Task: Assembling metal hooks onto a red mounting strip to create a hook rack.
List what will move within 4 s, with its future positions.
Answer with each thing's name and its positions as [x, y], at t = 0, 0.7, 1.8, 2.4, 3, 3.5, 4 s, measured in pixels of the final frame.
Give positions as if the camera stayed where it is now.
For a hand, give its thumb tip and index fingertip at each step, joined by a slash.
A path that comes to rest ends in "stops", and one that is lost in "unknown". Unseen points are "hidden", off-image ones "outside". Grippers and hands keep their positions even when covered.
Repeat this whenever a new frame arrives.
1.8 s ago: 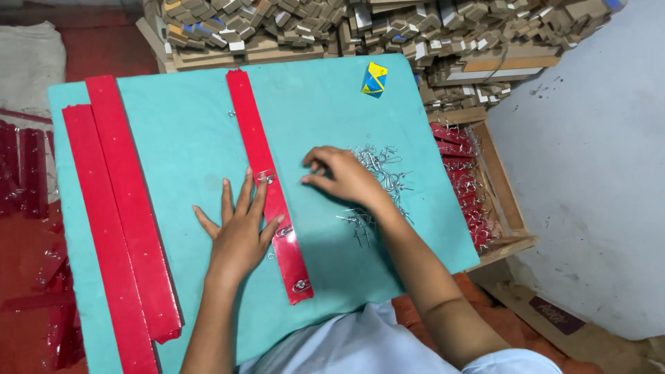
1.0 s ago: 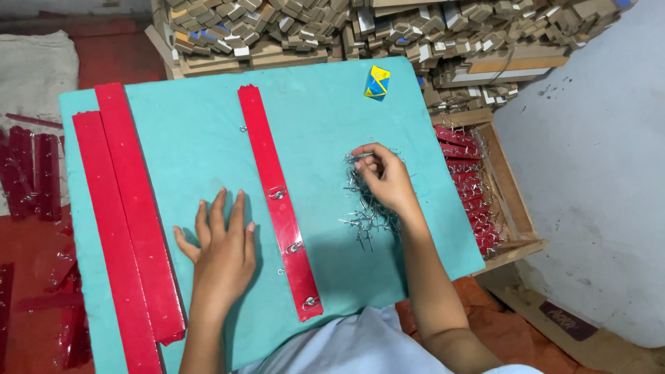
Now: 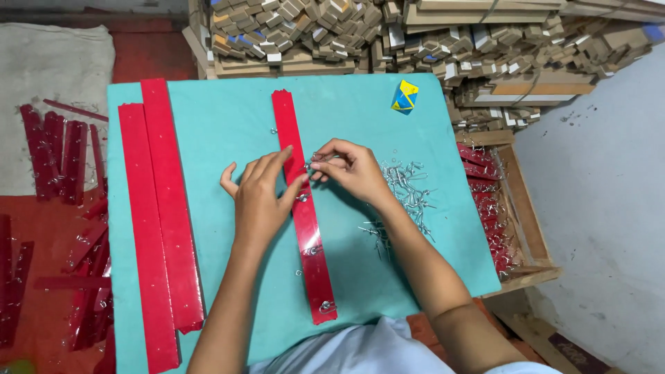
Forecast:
metal hook: [311, 164] [301, 144] [291, 141] stops
metal hook: hidden hidden hidden [381, 196] [307, 167] [298, 156] [294, 100]
left hand: [300, 178]/[291, 153] [278, 178]/[287, 149] [277, 183]/[284, 145] [277, 180]/[279, 150] [307, 176]/[300, 160] [286, 146]/[285, 161] [267, 103]/[276, 104]
right hand: [315, 168]/[312, 159] [310, 140]/[306, 137] [307, 159]/[306, 141] [377, 204]/[378, 190] [307, 173]/[304, 157] [304, 183]/[290, 146] [290, 108]/[290, 97]

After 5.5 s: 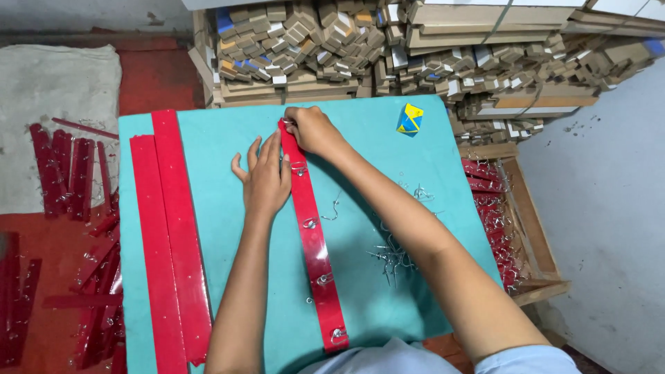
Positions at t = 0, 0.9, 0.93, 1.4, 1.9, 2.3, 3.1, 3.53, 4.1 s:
red mounting strip with hooks: [311, 233] [311, 233] [311, 233] [313, 235] [312, 232] [367, 207] [562, 219] [529, 209] [494, 196]
metal hook: [299, 168] [299, 168] [299, 168] [297, 167] [305, 159] [371, 139] [610, 203] [560, 201] [508, 195]
metal hook: [288, 123] [293, 131] [293, 131] [289, 130] [310, 120] [405, 91] [664, 194] [599, 197] [543, 189]
left hand: [285, 159]/[278, 133] [302, 263]/[289, 235] [305, 270]/[291, 240] [322, 291]/[302, 260] [321, 277]/[297, 246] [368, 280]/[341, 231] [548, 234]/[534, 201] [533, 219]/[504, 211] [505, 193]/[482, 187]
right hand: [289, 130]/[288, 125] [330, 269]/[330, 264] [331, 267]/[330, 263] [320, 256]/[326, 262] [317, 255]/[321, 262] [369, 248]/[372, 256] [557, 219]/[553, 222] [525, 209]/[515, 213] [495, 194]/[485, 203]

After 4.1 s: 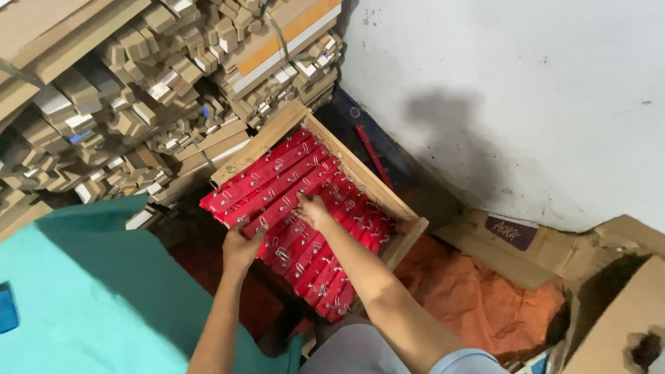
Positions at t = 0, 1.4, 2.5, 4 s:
left hand: [264, 225]/[248, 222] outside outside outside
right hand: [296, 189]/[302, 195] outside outside outside

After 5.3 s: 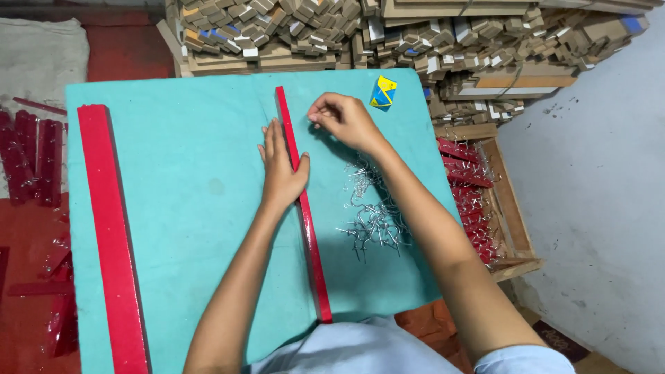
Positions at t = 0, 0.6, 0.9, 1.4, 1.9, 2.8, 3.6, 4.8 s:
small metal screw eye: [311, 121] [286, 120] stops
right hand: [312, 118]/[310, 114] [286, 119]/[290, 116] [285, 117]/[290, 115] [286, 118]/[289, 116] [286, 119]/[289, 117] [286, 133]/[290, 122] [283, 123]/[280, 109] [288, 126]/[287, 114]

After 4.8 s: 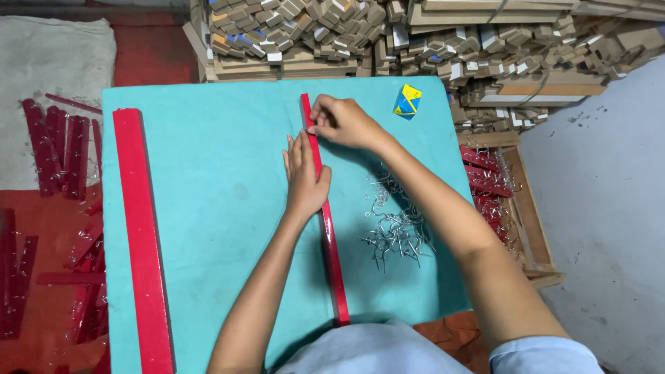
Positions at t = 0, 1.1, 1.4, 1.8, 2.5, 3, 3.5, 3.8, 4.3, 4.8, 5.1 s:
left hand: [323, 170]/[305, 132] [326, 171]/[306, 132] [323, 171]/[305, 132] [323, 172]/[305, 133] [324, 172]/[305, 134] [323, 170]/[305, 133] [324, 172]/[306, 136] [326, 171]/[307, 135] [317, 157]/[300, 124] [316, 214]/[294, 173] [340, 287]/[314, 229]
right hand: [315, 132]/[314, 120] [308, 130]/[317, 130] [311, 135]/[312, 124] [311, 131]/[316, 127] [312, 134]/[317, 130] [312, 132]/[312, 126] [311, 132]/[312, 127] [309, 132]/[317, 135] [376, 175]/[374, 171] [372, 182]/[374, 177] [372, 181]/[373, 179]

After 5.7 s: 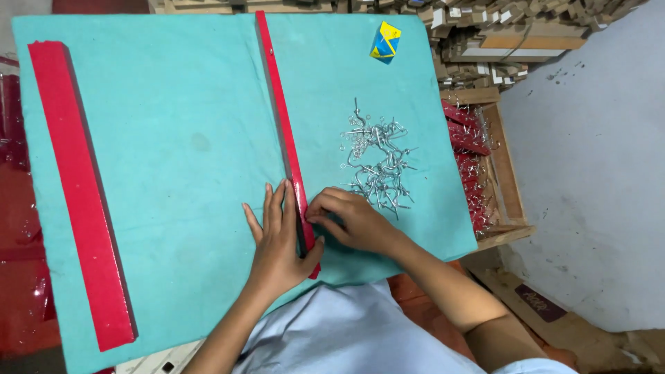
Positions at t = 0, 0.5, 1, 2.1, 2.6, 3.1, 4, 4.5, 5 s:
left hand: [321, 242]/[290, 183] [311, 252]/[289, 185] [314, 245]/[286, 184] stops

